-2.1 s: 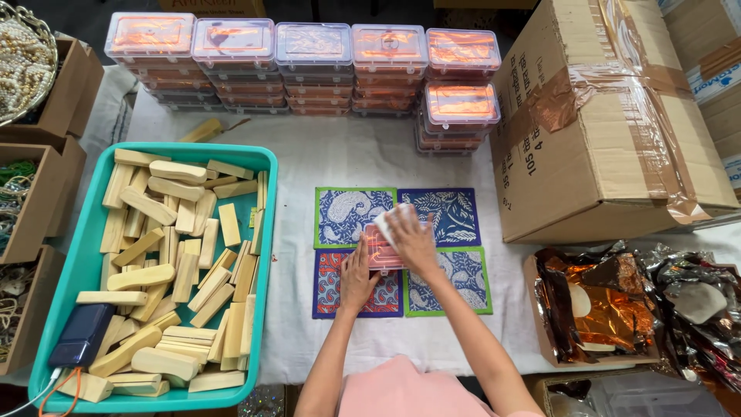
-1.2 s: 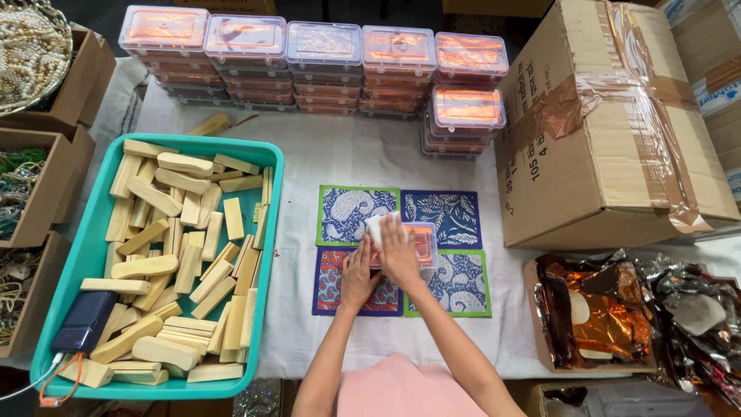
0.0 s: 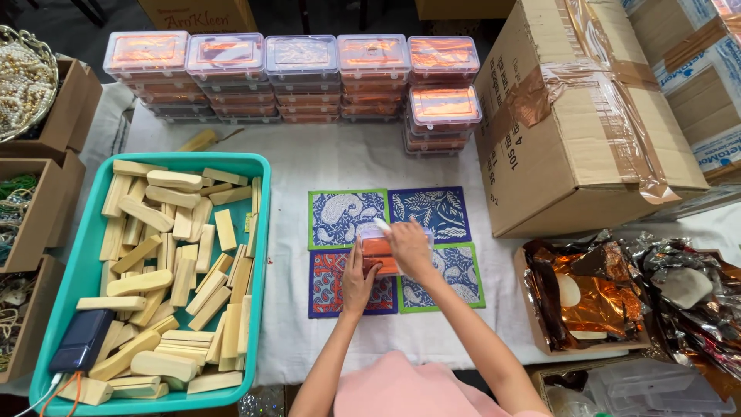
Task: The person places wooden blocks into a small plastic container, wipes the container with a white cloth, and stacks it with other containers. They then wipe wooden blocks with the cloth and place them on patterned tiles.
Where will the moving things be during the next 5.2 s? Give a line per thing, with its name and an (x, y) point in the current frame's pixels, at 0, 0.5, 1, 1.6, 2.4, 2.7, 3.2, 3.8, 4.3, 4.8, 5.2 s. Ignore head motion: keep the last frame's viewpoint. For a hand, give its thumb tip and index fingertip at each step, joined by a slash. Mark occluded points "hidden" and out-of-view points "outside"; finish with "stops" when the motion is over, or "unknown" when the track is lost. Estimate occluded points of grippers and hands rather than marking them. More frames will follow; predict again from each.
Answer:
clear plastic container with orange foil inside: (393, 249) (391, 246) (394, 245) (399, 233) (392, 234) (397, 233) (398, 228) (396, 230) (403, 251) (402, 248) (402, 245)
white cloth: (384, 227) (379, 239) (409, 230) (393, 227) (412, 210) (400, 232) (382, 239) (408, 237) (447, 268) (457, 256) (452, 253)
left hand: (381, 263)/(356, 236) (375, 259)/(353, 235) (381, 275)/(362, 235) (390, 254)/(368, 229) (384, 241)/(369, 228) (383, 240)/(368, 228) (374, 233)/(366, 228) (379, 235)/(366, 225) (380, 282)/(373, 251) (385, 268)/(365, 249) (384, 260)/(360, 240)
right hand: (386, 232)/(390, 226) (378, 256)/(380, 231) (403, 246)/(410, 222) (394, 237)/(399, 224) (409, 220)/(414, 208) (401, 246)/(404, 225) (385, 257)/(380, 235) (413, 254)/(409, 234) (456, 270)/(458, 264) (426, 267)/(445, 247) (423, 269)/(442, 248)

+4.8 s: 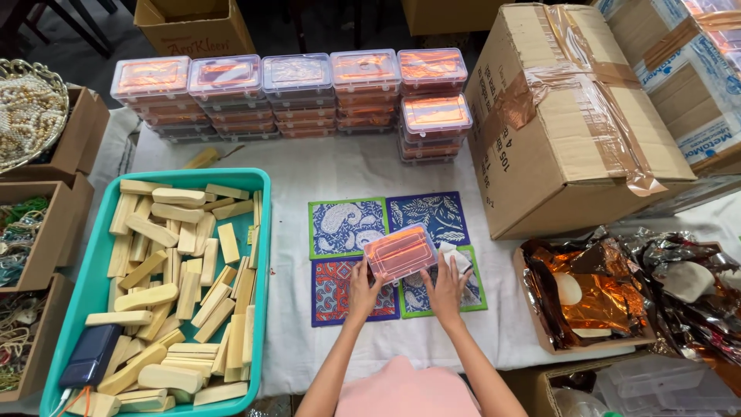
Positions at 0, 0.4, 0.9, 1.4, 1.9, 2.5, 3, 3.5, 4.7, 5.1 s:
clear plastic container with orange foil inside: (401, 254) (400, 251) (408, 239) (438, 191) (456, 116) (444, 106) (443, 104) (443, 101) (435, 105) (435, 105)
white cloth: (456, 261) (451, 257) (455, 272) (455, 272) (455, 272) (455, 272) (455, 272) (455, 272) (425, 276) (423, 295)
left hand: (384, 274)/(364, 256) (382, 266)/(358, 247) (381, 256)/(360, 244) (390, 276)/(380, 255) (389, 274)/(382, 254) (389, 274)/(382, 256) (389, 273)/(382, 255) (389, 274)/(382, 255) (393, 271)/(392, 264) (407, 283)/(414, 281)
right hand: (424, 272)/(443, 251) (422, 273)/(440, 252) (424, 256)/(431, 252) (458, 204)/(455, 203) (468, 125)/(467, 129) (437, 135)/(456, 106) (436, 123)/(444, 106) (436, 127)/(443, 105) (434, 278)/(433, 265) (440, 294)/(438, 277)

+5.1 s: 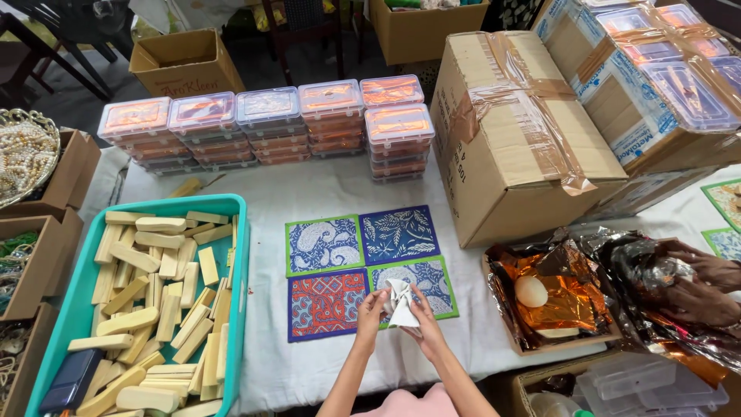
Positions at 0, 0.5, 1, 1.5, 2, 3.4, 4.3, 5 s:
white cloth: (401, 305) (397, 319) (377, 313) (335, 274) (367, 294) (385, 316) (407, 286) (422, 286)
pale rounded wooden block: (161, 224) (161, 224) (161, 224) (161, 224) (161, 224) (149, 228) (317, 244) (342, 270)
pale wooden block: (159, 241) (159, 241) (159, 241) (159, 241) (159, 241) (144, 235) (314, 249) (359, 258)
left hand: (382, 293)/(390, 291) (388, 311)/(379, 298) (363, 303)/(357, 292) (325, 281)/(322, 273) (357, 336)/(358, 317) (171, 240)/(164, 222) (326, 271)/(329, 254) (357, 301)/(337, 280)
right hand: (413, 301)/(411, 286) (405, 314)/(399, 300) (410, 296)/(389, 289) (381, 294)/(382, 286) (399, 299)/(381, 293) (404, 318)/(389, 309) (420, 282)/(399, 271) (432, 295)/(411, 286)

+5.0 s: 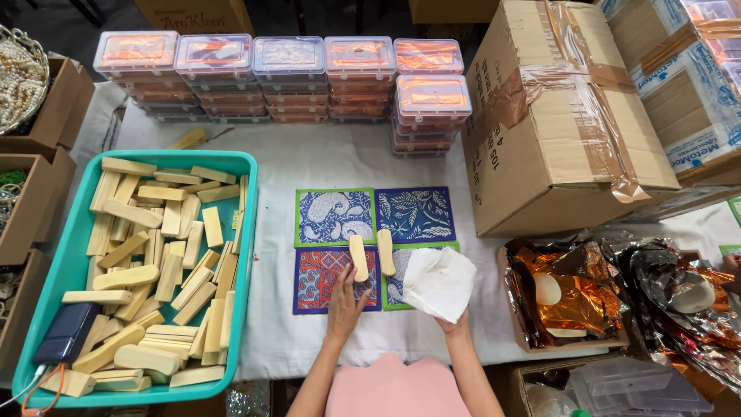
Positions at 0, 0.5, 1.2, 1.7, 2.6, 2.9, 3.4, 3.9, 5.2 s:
white cloth: (439, 283) (433, 285) (394, 241) (380, 262) (385, 259) (389, 265) (403, 258) (381, 266) (396, 252)
pale rounded wooden block: (358, 257) (363, 264) (399, 250) (374, 234) (382, 267) (384, 251) (405, 273) (371, 255) (375, 259)
left hand: (370, 291)/(352, 267) (377, 292)/(363, 273) (397, 281)/(388, 259) (380, 264)/(348, 234) (388, 273)/(369, 251) (382, 262)/(357, 231) (401, 283)/(386, 255) (377, 265)/(346, 238) (373, 258)/(362, 252)
right hand: (449, 294)/(428, 281) (441, 282)/(423, 271) (412, 224)/(392, 224) (388, 241)/(374, 240) (396, 245)/(377, 244) (402, 244)/(386, 245) (423, 246)/(407, 241) (389, 248)/(378, 250) (407, 244)/(396, 243)

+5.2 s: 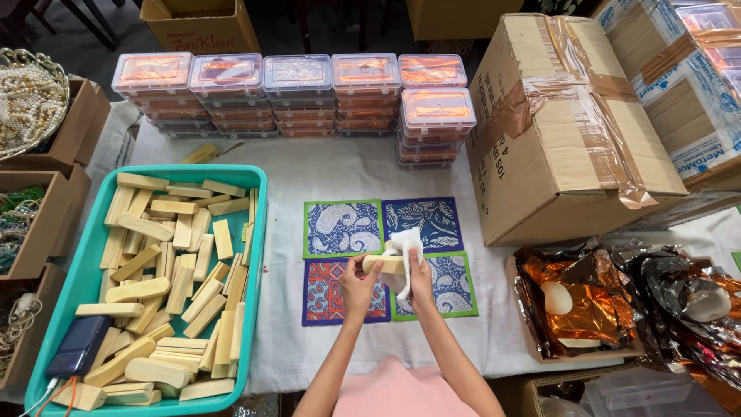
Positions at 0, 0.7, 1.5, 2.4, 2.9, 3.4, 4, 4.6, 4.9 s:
white cloth: (404, 257) (390, 267) (407, 263) (395, 280) (418, 270) (415, 265) (389, 270) (420, 266) (421, 266)
pale rounded wooden block: (384, 264) (396, 247) (414, 282) (385, 264) (415, 284) (412, 284) (387, 254) (409, 278) (413, 286)
left hand: (382, 263)/(371, 258) (397, 276)/(360, 250) (416, 299)/(412, 277) (385, 269)/(359, 245) (409, 298)/(401, 275) (409, 303)/(388, 265) (396, 285)/(365, 254) (400, 279)/(402, 272) (414, 305)/(406, 277)
right hand: (415, 249)/(403, 249) (401, 252)/(392, 246) (420, 254)/(403, 253) (404, 260)/(390, 261) (434, 260)/(419, 255) (429, 254)/(413, 250) (397, 260)/(384, 257) (430, 259)/(416, 260) (430, 261)/(419, 257)

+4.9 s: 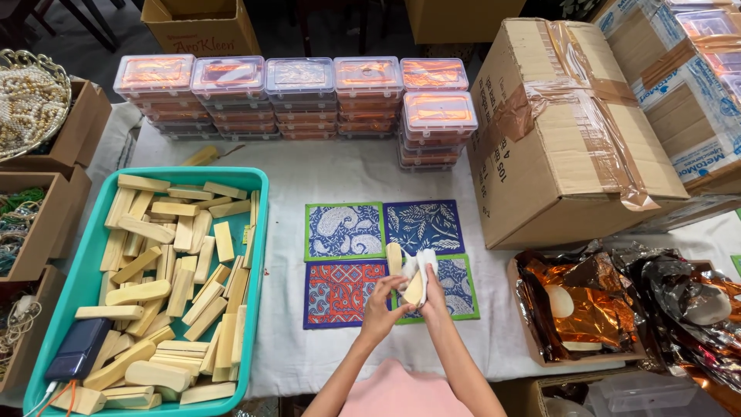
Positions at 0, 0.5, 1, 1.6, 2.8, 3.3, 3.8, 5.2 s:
white cloth: (421, 269) (389, 273) (403, 274) (392, 274) (425, 245) (400, 263) (411, 268) (396, 276)
pale rounded wooden block: (413, 288) (379, 256) (395, 274) (378, 259) (376, 277) (363, 274) (393, 274) (381, 263)
left hand: (414, 307)/(406, 280) (391, 290)/(373, 261) (402, 285)/(398, 269) (395, 291)/(371, 259) (364, 289)/(358, 280) (350, 287)/(342, 281) (379, 273)/(377, 260) (391, 279)/(358, 249)
right hand: (430, 263)/(418, 260) (392, 267)/(385, 264) (411, 263)/(398, 261) (392, 267)/(382, 265) (423, 261)/(429, 249) (406, 279)/(405, 260) (415, 262)/(411, 262) (400, 265)/(390, 264)

